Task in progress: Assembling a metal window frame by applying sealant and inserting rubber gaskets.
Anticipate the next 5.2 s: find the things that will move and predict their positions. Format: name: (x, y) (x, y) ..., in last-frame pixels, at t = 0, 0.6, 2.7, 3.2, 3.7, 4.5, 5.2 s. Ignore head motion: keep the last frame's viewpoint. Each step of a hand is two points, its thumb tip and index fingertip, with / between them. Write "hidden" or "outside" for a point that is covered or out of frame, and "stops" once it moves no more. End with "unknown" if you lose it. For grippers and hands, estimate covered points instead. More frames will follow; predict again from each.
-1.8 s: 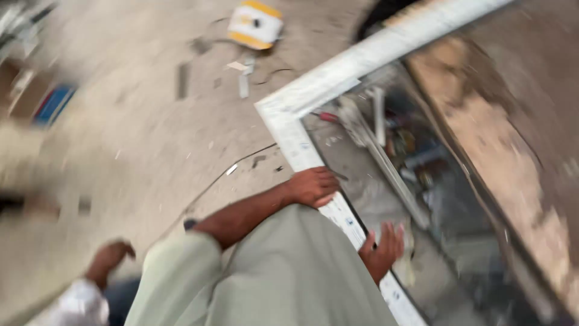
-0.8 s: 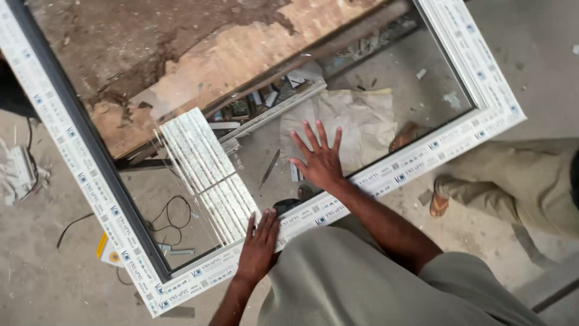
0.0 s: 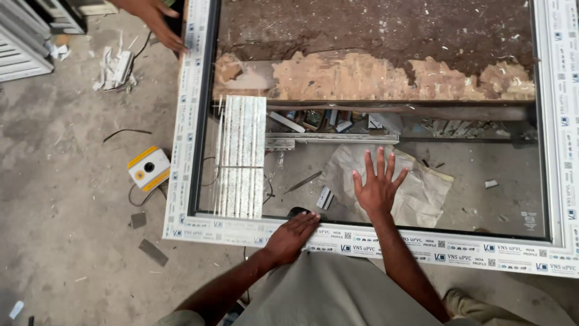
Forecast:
white window frame with glass pane: (371, 91) (373, 118) (276, 150) stops
orange caulking gun with white sealant cartridge: hidden hidden outside outside outside (311, 204) (297, 196)
left hand: (300, 244)/(316, 220) (317, 259)/(317, 225) (457, 209)/(447, 197) (448, 216)/(439, 205) (506, 188)/(502, 164) (300, 202)/(297, 192) (315, 194)/(311, 192)
right hand: (355, 172)/(368, 152) (364, 193)/(373, 174) unknown

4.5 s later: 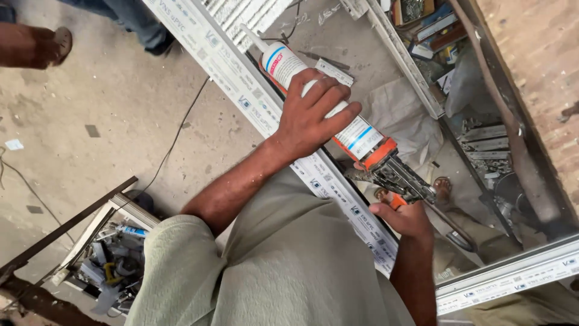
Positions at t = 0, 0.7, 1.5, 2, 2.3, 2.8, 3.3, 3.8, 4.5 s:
orange caulking gun with white sealant cartridge: (357, 140) (344, 104) (338, 114) (330, 114) (326, 125) (320, 149) (321, 154) (320, 151) (317, 148)
left hand: (344, 118)/(355, 107) (363, 123)/(361, 115) (332, 99)/(337, 87) (325, 93)/(331, 81) (321, 90)/(322, 83) (317, 84)/(317, 78) (320, 85)/(317, 82) (317, 81)/(315, 78) (317, 81)/(315, 73)
right hand: (374, 208)/(374, 179) (397, 175)/(370, 164) (369, 188)/(372, 178) (364, 174)/(367, 158) (351, 172)/(349, 143) (362, 208)/(360, 168) (369, 216)/(369, 177) (367, 212)/(369, 171) (364, 195)/(363, 164)

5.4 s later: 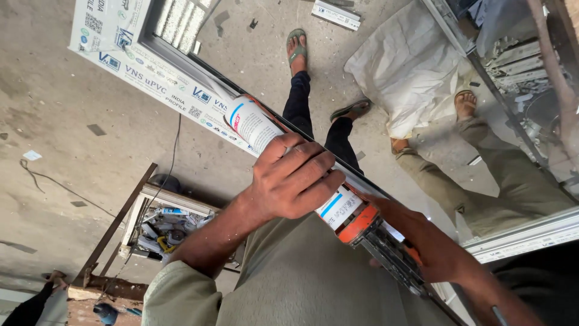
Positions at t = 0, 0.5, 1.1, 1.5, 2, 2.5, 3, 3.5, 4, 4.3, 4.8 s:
orange caulking gun with white sealant cartridge: (337, 204) (336, 204) (343, 208) (345, 210) (346, 211) (349, 206) (353, 206) (353, 215) (357, 219) (356, 210) (360, 206)
left hand: (338, 176)/(337, 172) (335, 174)/(335, 170) (349, 176)/(342, 175) (350, 179)/(346, 178) (351, 181)/(346, 177) (346, 178)/(349, 170) (348, 180)/(349, 168) (349, 185)/(346, 172) (351, 192)/(345, 172) (349, 186)/(348, 173) (349, 184)/(353, 170)
right hand: (375, 263)/(360, 197) (376, 260)/(365, 227) (383, 266)/(372, 236) (387, 263)/(375, 238) (405, 280)/(384, 234) (448, 280)/(398, 223) (423, 282)/(392, 226) (462, 301)/(393, 235) outside/(414, 251) (456, 285)/(406, 239) (421, 289)/(415, 219)

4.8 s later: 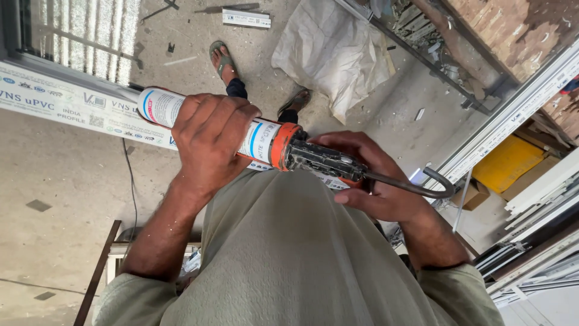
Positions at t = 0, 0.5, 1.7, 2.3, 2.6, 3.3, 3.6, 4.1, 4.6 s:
orange caulking gun with white sealant cartridge: (273, 144) (271, 144) (317, 164) (341, 198) (363, 225) (435, 239) (459, 224) (476, 206) (475, 206)
left hand: (263, 132)/(254, 113) (259, 129)/(253, 112) (288, 152)/(292, 137) (336, 196)/(349, 183) (371, 224)/(385, 218) (447, 242)/(457, 238) (467, 227)/(477, 223) (480, 208)/(491, 203) (474, 201)/(484, 198)
right hand: (344, 193)/(327, 139) (385, 215)/(342, 158) (354, 191)/(351, 183) (349, 215)/(352, 199) (369, 239)/(370, 229) (427, 255)/(432, 247) (457, 245)/(460, 236) (484, 216)/(481, 204) (487, 218)/(484, 206)

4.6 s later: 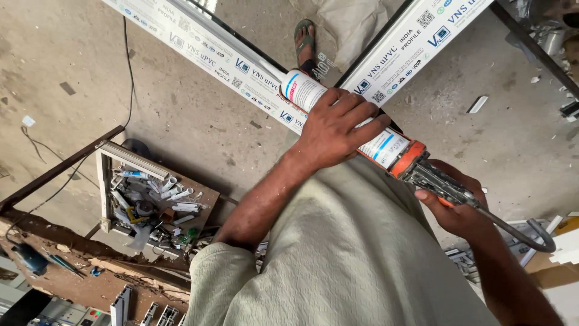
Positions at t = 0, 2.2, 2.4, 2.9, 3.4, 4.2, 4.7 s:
orange caulking gun with white sealant cartridge: (389, 150) (424, 172) (403, 159) (555, 153) (458, 182) (392, 158) (388, 158)
left hand: (376, 130)/(386, 118) (366, 144)/(389, 78) (394, 189)/(426, 135) unknown
right hand: (419, 191)/(422, 169) (449, 223)/(459, 207) (431, 209)/(437, 181) (513, 224)/(517, 200) (468, 233)/(483, 216) (425, 201)/(426, 174) (420, 213)/(414, 170)

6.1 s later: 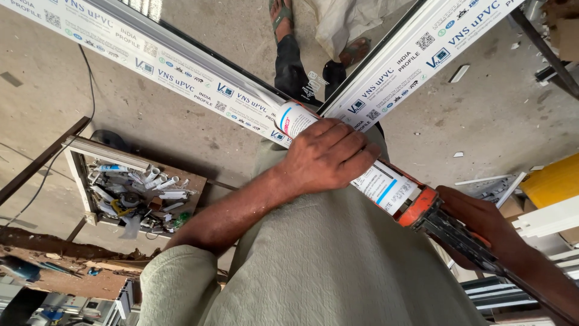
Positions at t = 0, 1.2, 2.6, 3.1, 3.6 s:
orange caulking gun with white sealant cartridge: (391, 192) (402, 192) (381, 283) (228, 179) outside
left hand: (373, 153)/(369, 149) (374, 175)/(390, 163) (221, 176)/(218, 172) (190, 162)/(189, 159) (145, 153)/(148, 153)
right hand: (437, 238)/(426, 205) (476, 254)/(455, 214) (402, 292)/(412, 288) unknown

